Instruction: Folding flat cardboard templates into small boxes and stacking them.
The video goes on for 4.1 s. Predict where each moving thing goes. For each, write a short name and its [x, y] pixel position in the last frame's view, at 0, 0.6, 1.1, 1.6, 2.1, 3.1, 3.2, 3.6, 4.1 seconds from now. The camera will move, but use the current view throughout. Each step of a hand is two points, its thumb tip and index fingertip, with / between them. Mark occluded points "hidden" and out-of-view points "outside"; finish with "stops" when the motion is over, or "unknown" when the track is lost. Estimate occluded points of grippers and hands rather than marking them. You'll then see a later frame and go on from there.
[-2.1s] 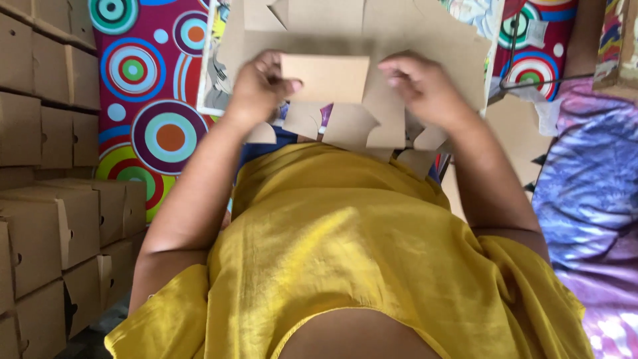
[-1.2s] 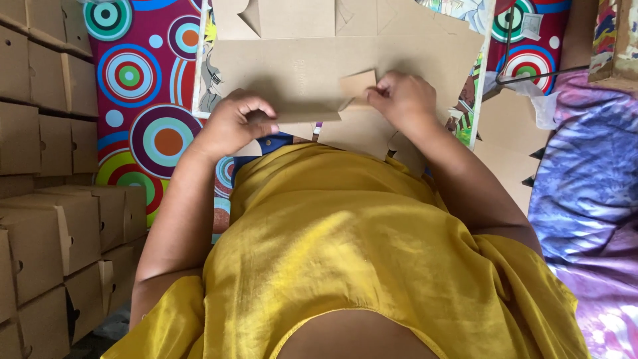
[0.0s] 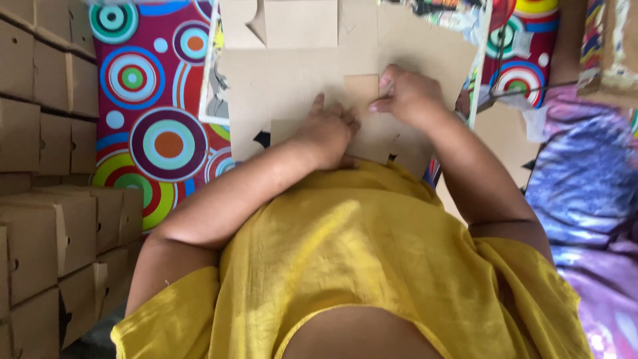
left hand: [359, 167]/[357, 127] [360, 128]/[368, 98] [351, 109]/[345, 84] [350, 120]/[348, 92] [349, 122]/[347, 93] [345, 125]/[346, 95] [345, 125]/[346, 95] [345, 124]/[346, 94] [345, 135]/[347, 100]
right hand: [371, 100]/[383, 87] [351, 36]/outside [351, 38]/[372, 4] [353, 37]/[361, 4] [368, 30]/[368, 9] [407, 48]/[432, 25] [410, 48]/[432, 19] [416, 44]/[436, 37] [427, 63]/[404, 56]

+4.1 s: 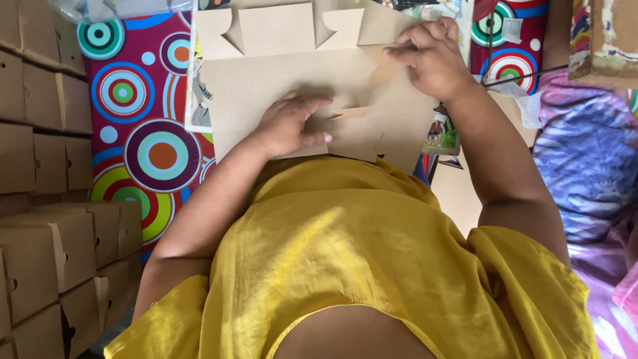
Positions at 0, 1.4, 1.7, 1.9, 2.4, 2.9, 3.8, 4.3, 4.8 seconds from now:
brown die-cut cardboard box template: [319, 84] [323, 71] [323, 84] [321, 88] [322, 83] [313, 57] [320, 56] [321, 49] [322, 43]
left hand: [330, 137]/[331, 101] [335, 96]/[342, 100] [330, 114]/[334, 119] [329, 132]/[327, 135] [342, 151]/[340, 102] [322, 102]/[325, 111] [300, 131]/[298, 142] [301, 130]/[290, 124] [259, 103]/[258, 86]
right hand: [410, 59]/[385, 54] [408, 144]/[414, 98] [396, 123]/[398, 119] [392, 120]/[408, 125] [384, 116]/[400, 103] [418, 106]/[410, 104] [340, 127]/[347, 135] [336, 126]/[335, 121] [372, 132]/[365, 141]

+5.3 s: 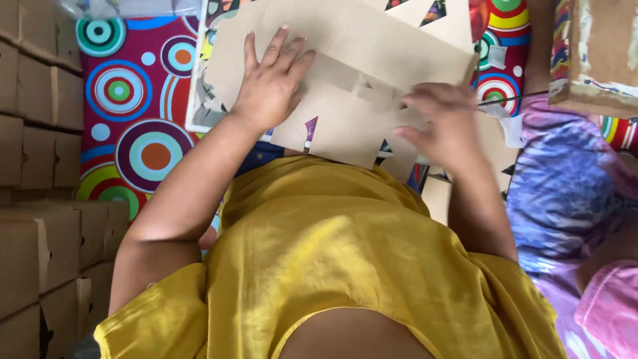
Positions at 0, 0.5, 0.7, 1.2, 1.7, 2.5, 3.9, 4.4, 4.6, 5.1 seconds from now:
brown die-cut cardboard box template: [354, 55] [364, 69] [366, 78] [365, 57] [359, 54] [353, 51] [347, 60] [350, 65] [346, 69] [345, 76]
left hand: [298, 94]/[312, 54] [313, 77]/[313, 80] [325, 98]/[322, 106] [336, 99]/[323, 109] [346, 91]/[331, 98] [331, 90]/[317, 105] [336, 116]/[342, 117] [337, 119]/[344, 117] [339, 117]/[348, 114] [335, 127]/[341, 126]
right hand: [399, 125]/[408, 98] [397, 89]/[399, 90] [402, 100]/[390, 103] [378, 91]/[374, 97] [380, 82]/[375, 89] [340, 88]/[345, 98] [328, 121]/[341, 125] [335, 125]/[339, 128] [341, 114]/[342, 120] [336, 125]/[333, 136]

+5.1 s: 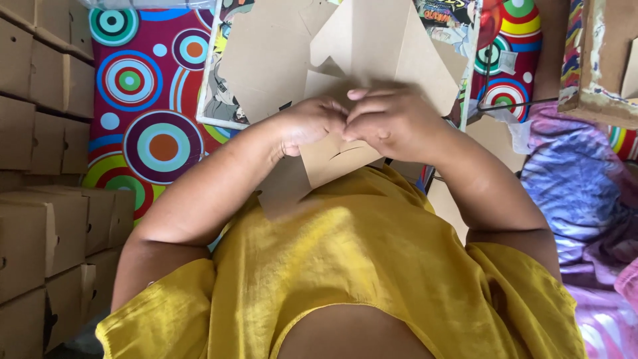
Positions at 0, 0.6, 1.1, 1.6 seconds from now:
brown die-cut cardboard box template: [359, 78] [314, 61] [285, 20] [275, 27]
left hand: [345, 128]/[351, 127] [302, 47]/[300, 30] [271, 39]/[245, 33] [295, 41]/[277, 40]
right hand: [349, 126]/[345, 137] [383, 163]/[400, 132] [399, 83]/[396, 80] [377, 88]/[363, 87]

